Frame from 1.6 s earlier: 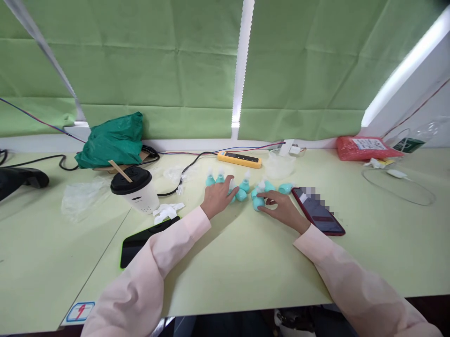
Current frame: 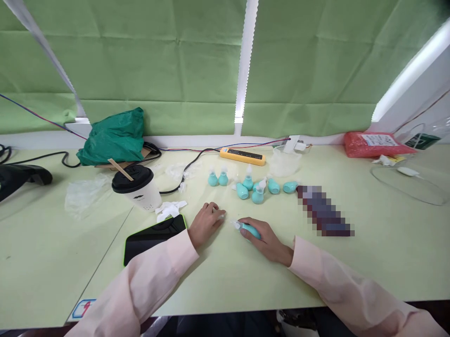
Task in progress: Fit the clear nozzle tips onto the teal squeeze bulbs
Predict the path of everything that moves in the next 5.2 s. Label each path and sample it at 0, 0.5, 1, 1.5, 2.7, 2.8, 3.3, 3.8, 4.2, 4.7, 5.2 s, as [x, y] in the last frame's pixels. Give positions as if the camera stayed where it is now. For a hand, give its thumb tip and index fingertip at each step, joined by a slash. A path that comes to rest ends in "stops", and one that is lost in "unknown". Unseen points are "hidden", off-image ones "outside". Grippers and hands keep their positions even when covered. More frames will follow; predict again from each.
teal squeeze bulb: [250, 231] [251, 240] [250, 243] [251, 242] [245, 245] [244, 247] [244, 222] [247, 224] stops
clear nozzle tip: [238, 226] [237, 231] [237, 235] [237, 237] hidden hidden [221, 221] [241, 222] [242, 222] [241, 224] [241, 219]
left hand: [223, 219]/[227, 212] [238, 236]/[241, 227] [239, 234]/[238, 243] [239, 230]/[235, 243] [241, 236]/[233, 250] [241, 235]/[231, 252] [223, 220]/[220, 225] [238, 230]/[236, 226] [232, 228]/[239, 224] [233, 229]/[236, 231] [232, 220]/[234, 227]
right hand: [243, 230]/[238, 228] [239, 238]/[242, 238] [242, 249]/[241, 247] [242, 250]/[238, 239] [235, 253]/[237, 253] [234, 256]/[235, 255] [240, 224]/[238, 212] [243, 227]/[240, 223] stops

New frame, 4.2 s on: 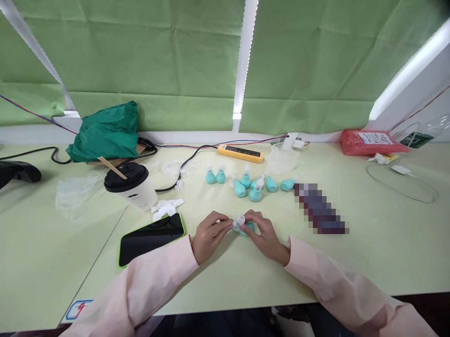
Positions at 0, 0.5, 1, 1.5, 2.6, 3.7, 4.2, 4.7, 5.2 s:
teal squeeze bulb: [255, 194] [255, 194] [255, 194] [255, 194] hidden [247, 240] [245, 242] stops
clear nozzle tip: [239, 222] [239, 224] [239, 219] [240, 207] [235, 216] stops
clear nozzle tip: [259, 183] [259, 183] [259, 183] [259, 183] [262, 210] [233, 234] [237, 223] stops
left hand: [229, 228]/[237, 224] [230, 229]/[233, 231] [230, 220]/[232, 227] [216, 212]/[217, 213] [213, 214]/[215, 208] [221, 213]/[221, 200] [236, 233]/[234, 231] [234, 230]/[239, 231] [236, 230]/[234, 234]
right hand: [241, 226]/[240, 225] [239, 230]/[239, 226] [241, 228]/[238, 223] [241, 209]/[237, 205] [253, 215]/[251, 211] [234, 239]/[232, 236] [241, 223]/[237, 237] stops

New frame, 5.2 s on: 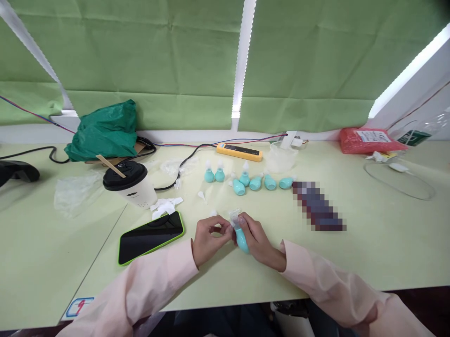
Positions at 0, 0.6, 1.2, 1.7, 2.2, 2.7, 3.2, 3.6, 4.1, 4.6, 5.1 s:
teal squeeze bulb: [241, 224] [241, 224] [241, 224] [241, 224] [241, 224] [241, 224] [241, 224] [241, 224] [241, 224] [244, 223] [268, 194]
teal squeeze bulb: [242, 240] [245, 236] [247, 233] [255, 219] [252, 225] [240, 239] [252, 226] [254, 203] [253, 210] stops
clear nozzle tip: [236, 220] [236, 219] [235, 219] [245, 201] [242, 208] [228, 209] [214, 210] hidden hidden hidden hidden
left hand: [234, 228]/[232, 231] [235, 226]/[232, 223] [232, 222]/[234, 226] [220, 211]/[220, 212] [215, 206]/[221, 199] [239, 229]/[227, 244] [217, 202]/[213, 221] [217, 215]/[223, 207] [212, 203]/[218, 193] [221, 210]/[225, 203] [213, 200]/[215, 193]
right hand: [240, 219]/[238, 232] [241, 213]/[237, 226] [239, 210]/[237, 225] [252, 196]/[246, 206] [246, 206]/[246, 215] [233, 241]/[238, 247] [238, 230]/[245, 233] [250, 199]/[252, 200] [247, 216]/[246, 203] [243, 230]/[237, 216] [268, 194]/[269, 189]

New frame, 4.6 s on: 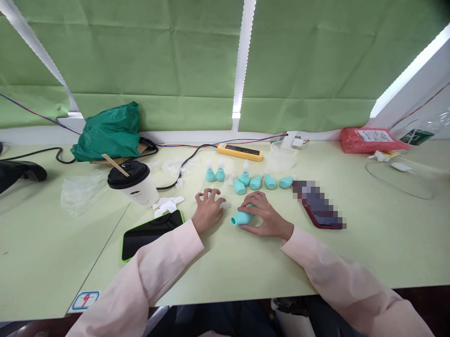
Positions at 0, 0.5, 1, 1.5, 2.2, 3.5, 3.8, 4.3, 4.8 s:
teal squeeze bulb: [242, 218] [267, 191] [267, 203] stops
teal squeeze bulb: [286, 183] [286, 183] [286, 183] [286, 183] [287, 178] [248, 234] [245, 230] [244, 235] [274, 195]
clear nozzle tip: hidden hidden hidden hidden hidden [237, 220] [235, 217] [233, 233] [226, 218]
left hand: [221, 208]/[226, 201] [214, 198]/[216, 191] [228, 187]/[235, 178] [219, 193]/[218, 192] [212, 187]/[210, 185] [213, 203]/[214, 197] [216, 202]/[217, 194] [239, 225]/[227, 242] [230, 218]/[228, 218]
right hand: [242, 227]/[237, 213] [267, 193]/[268, 187] [271, 208]/[265, 195] [294, 172]/[291, 168] [287, 182]/[284, 172] [240, 227]/[239, 223] [239, 222]/[233, 219] [232, 244]/[231, 243] [267, 195]/[262, 187]

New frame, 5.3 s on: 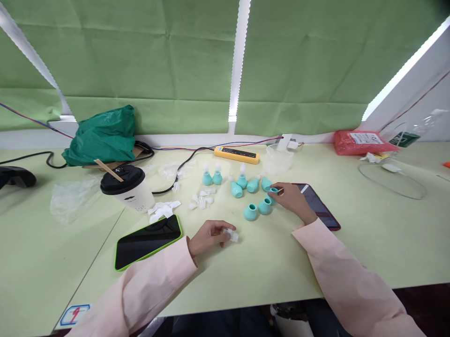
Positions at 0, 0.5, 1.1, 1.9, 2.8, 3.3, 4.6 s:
clear nozzle tip: [231, 235] [230, 225] [233, 226] stops
left hand: [234, 238]/[237, 233] [228, 232]/[229, 221] [227, 230]/[231, 229] [225, 232]/[229, 237] [227, 231]/[231, 229] [227, 230]/[232, 232] [226, 232]/[231, 233]
right hand: [271, 192]/[271, 189] [234, 233]/[231, 216] [236, 228]/[230, 225] [235, 232]/[228, 234] [234, 231]/[227, 232] stops

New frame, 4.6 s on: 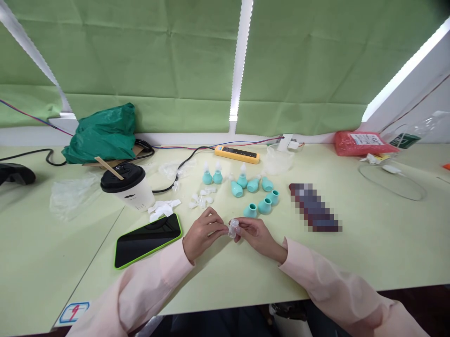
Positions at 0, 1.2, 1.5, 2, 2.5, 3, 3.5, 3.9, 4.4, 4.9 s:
clear nozzle tip: [233, 228] [233, 228] [233, 226] [232, 227] [233, 226] [232, 225] [232, 228] [232, 231] [233, 228] [245, 201]
left hand: [227, 231]/[231, 232] [230, 230]/[233, 229] [229, 230]/[234, 228] [227, 229]/[230, 231] [225, 231]/[227, 235] [222, 228]/[223, 230] [232, 237]/[233, 225] [229, 230]/[233, 232] [228, 222]/[229, 227] [212, 210]/[217, 211]
right hand: [236, 229]/[229, 229] [234, 233]/[226, 229] [236, 229]/[228, 226] [235, 231]/[229, 227] [234, 230]/[228, 230] [235, 230]/[230, 229] [235, 228]/[228, 228] [237, 230]/[228, 231] [238, 228]/[231, 231] [245, 208]/[242, 199]

